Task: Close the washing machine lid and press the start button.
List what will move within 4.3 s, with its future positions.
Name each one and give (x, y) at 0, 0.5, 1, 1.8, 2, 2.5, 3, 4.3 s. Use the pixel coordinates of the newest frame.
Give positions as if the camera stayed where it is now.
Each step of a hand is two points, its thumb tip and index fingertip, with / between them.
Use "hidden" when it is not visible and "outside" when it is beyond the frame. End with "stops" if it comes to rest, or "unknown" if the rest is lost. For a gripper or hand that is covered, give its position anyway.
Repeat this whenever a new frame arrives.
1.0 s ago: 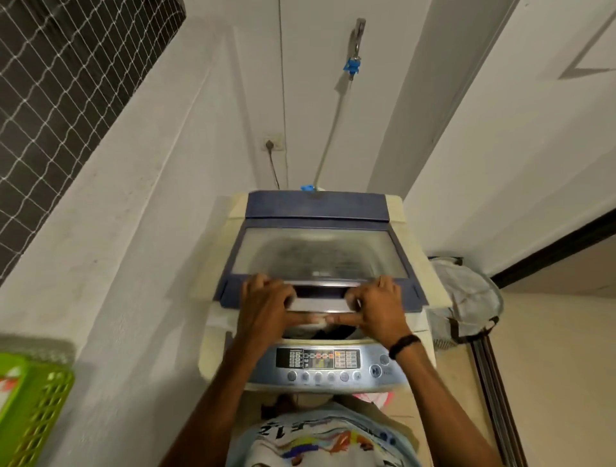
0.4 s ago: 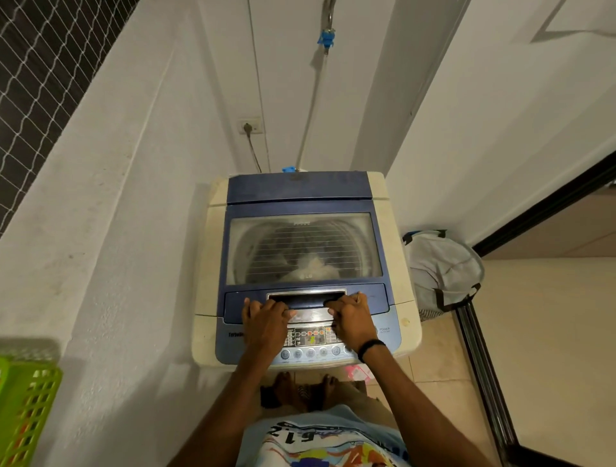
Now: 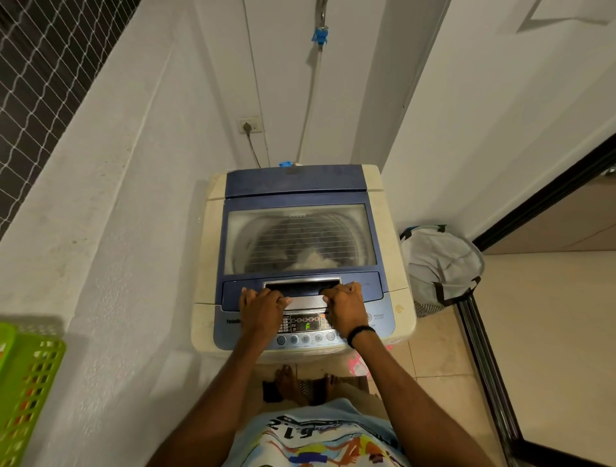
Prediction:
left hand: (287, 296)/(282, 302) (284, 301)/(281, 298) (307, 350)/(257, 315) stops
right hand: (334, 304)/(324, 301) (332, 297)/(324, 298) (343, 363)/(347, 326) (339, 373)/(346, 332) (341, 365)/(344, 329) (340, 360)/(349, 331) (355, 363)/(365, 325) (376, 360)/(366, 322)

